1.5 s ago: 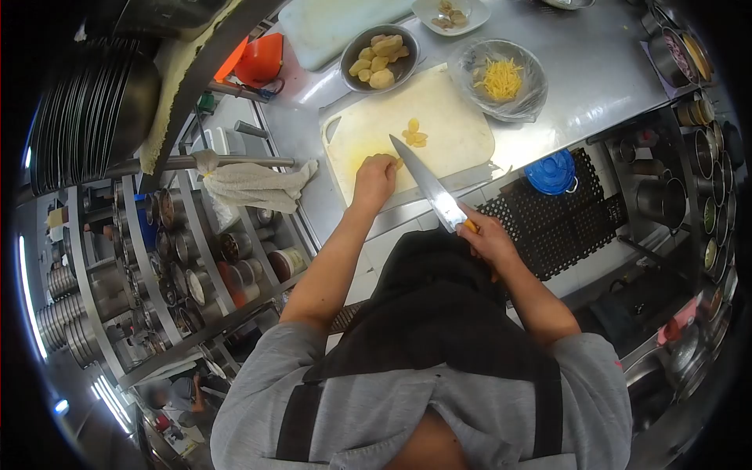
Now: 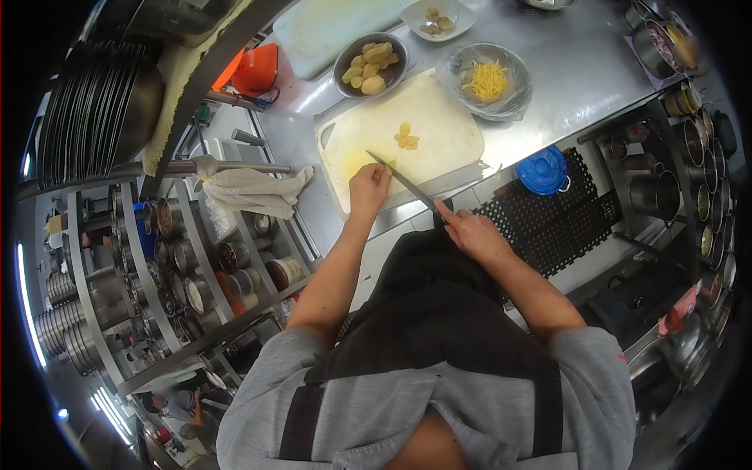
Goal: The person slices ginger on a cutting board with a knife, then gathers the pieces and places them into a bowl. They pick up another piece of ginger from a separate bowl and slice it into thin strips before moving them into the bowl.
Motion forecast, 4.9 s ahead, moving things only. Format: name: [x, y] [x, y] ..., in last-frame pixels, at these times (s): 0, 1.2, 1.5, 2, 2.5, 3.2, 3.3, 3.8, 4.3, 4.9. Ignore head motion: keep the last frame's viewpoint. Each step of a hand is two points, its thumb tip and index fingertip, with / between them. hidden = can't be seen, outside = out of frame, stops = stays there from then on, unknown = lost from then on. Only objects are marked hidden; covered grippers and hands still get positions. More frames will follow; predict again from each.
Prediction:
chef's knife with orange handle: [417, 193] [444, 174] [429, 176] [422, 166] [422, 168] [413, 177] [410, 174] [408, 177] stops
small bunch of cut ginger: [407, 137] [407, 137] [407, 137] [394, 161] [394, 161] [395, 160] [394, 163] stops
left hand: [387, 168]/[384, 166] [389, 171]/[393, 164] [388, 177]/[386, 168] [394, 191]/[397, 183] [387, 159]/[388, 156] [358, 159]/[363, 152] [361, 163]/[360, 156] [362, 166]/[359, 165] [368, 174]/[365, 166] [374, 167]/[373, 162]
right hand: [451, 226]/[440, 199] [471, 213]/[467, 184] [462, 215]/[455, 187] [456, 201]/[449, 176] [454, 202]/[451, 177] [452, 216]/[435, 186] [450, 213]/[433, 183] [444, 216]/[431, 188] [441, 214]/[430, 188] [431, 197]/[438, 190]

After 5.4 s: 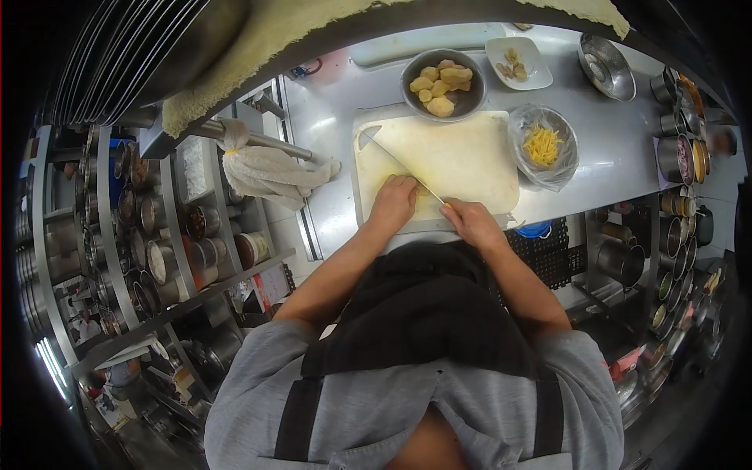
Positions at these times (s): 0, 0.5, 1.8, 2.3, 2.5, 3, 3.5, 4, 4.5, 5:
right hand: [443, 206]/[445, 203] [445, 207]/[448, 206] [450, 215]/[452, 212] [446, 209]/[450, 205] [448, 214]/[449, 207] [452, 213]/[453, 207] [453, 219]/[453, 214] [451, 221]/[452, 216] [451, 222]/[453, 217] [443, 211]/[446, 211]

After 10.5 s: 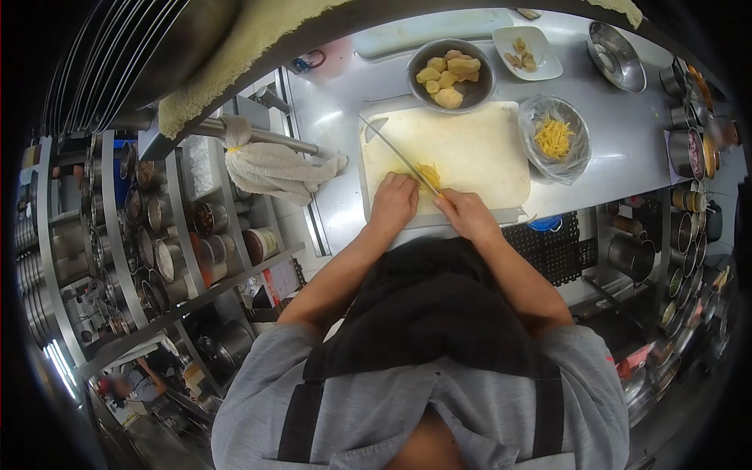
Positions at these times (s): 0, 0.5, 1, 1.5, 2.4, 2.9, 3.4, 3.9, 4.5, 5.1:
chef's knife with orange handle: [415, 170] [433, 167] [441, 167] [463, 157] [459, 226] [455, 196] stops
small bunch of cut ginger: [428, 176] [429, 182] [427, 181] [431, 179] [438, 172] stops
left hand: [414, 186]/[415, 184] [418, 190]/[422, 173] [416, 173]/[407, 152] [420, 147]/[436, 154] [512, 273]/[537, 253] [462, 365]/[487, 356] [472, 70]/[468, 57] [445, 100]/[463, 93] [455, 87]/[449, 70] [457, 72]/[458, 58]
right hand: [435, 197]/[441, 199] [447, 188]/[449, 195] [452, 206]/[455, 199] [472, 195]/[473, 187] [473, 242]/[471, 229] [482, 233]/[482, 218] stops

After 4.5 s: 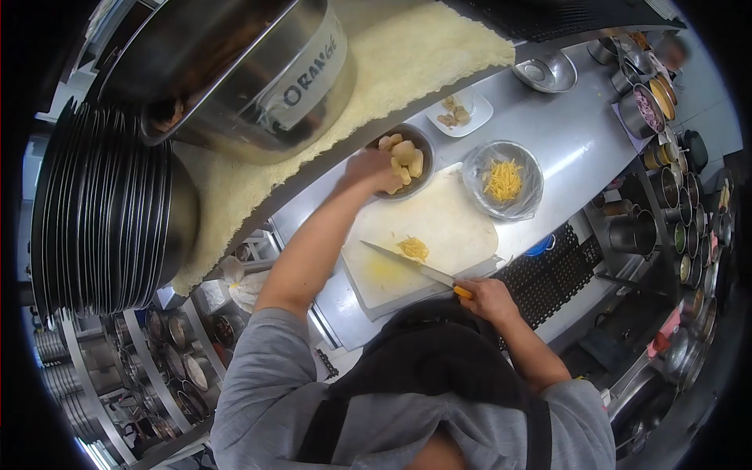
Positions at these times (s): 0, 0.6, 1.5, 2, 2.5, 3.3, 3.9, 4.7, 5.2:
chef's knife with orange handle: [428, 271] [428, 271] [427, 272] [427, 272] [417, 273] [420, 284] [406, 279] [393, 270] [386, 268]
peeled ginger chunk: hidden hidden hidden [386, 190] [386, 271] stops
left hand: [398, 175]/[390, 159] [394, 162]/[392, 147] [383, 159]/[384, 146] [386, 194]/[380, 180] [383, 276]/[384, 261] [382, 274]/[377, 265] stops
right hand: [462, 298]/[458, 280] [462, 298]/[457, 279] [463, 298]/[456, 279] [462, 298]/[457, 280] [444, 296]/[447, 286] [450, 305]/[453, 297] [434, 299]/[436, 292] [417, 288]/[419, 283] [410, 285]/[413, 280]

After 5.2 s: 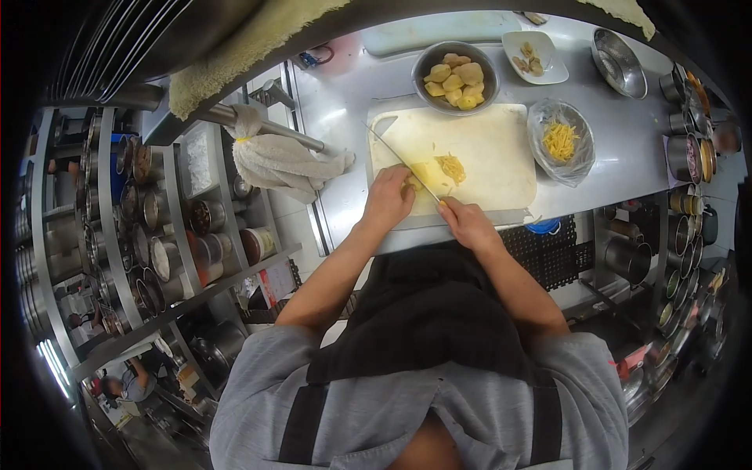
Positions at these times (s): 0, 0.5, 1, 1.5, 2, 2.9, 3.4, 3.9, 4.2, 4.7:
chef's knife with orange handle: [418, 179] [423, 185] [414, 174] [405, 167] [416, 178] [413, 177] [403, 171] [419, 168] [420, 176] [422, 176]
peeled ginger chunk: [414, 182] [414, 183] [415, 181] [414, 180] [415, 179] [417, 177] [419, 175] [431, 172] stops
right hand: [440, 205]/[442, 202] [449, 214]/[451, 209] [440, 203]/[442, 201] [429, 192]/[433, 193] [441, 206]/[445, 206] [439, 204]/[442, 204] [425, 193]/[430, 194] [439, 194]/[443, 193] [441, 202]/[444, 202] [445, 204]/[448, 206]

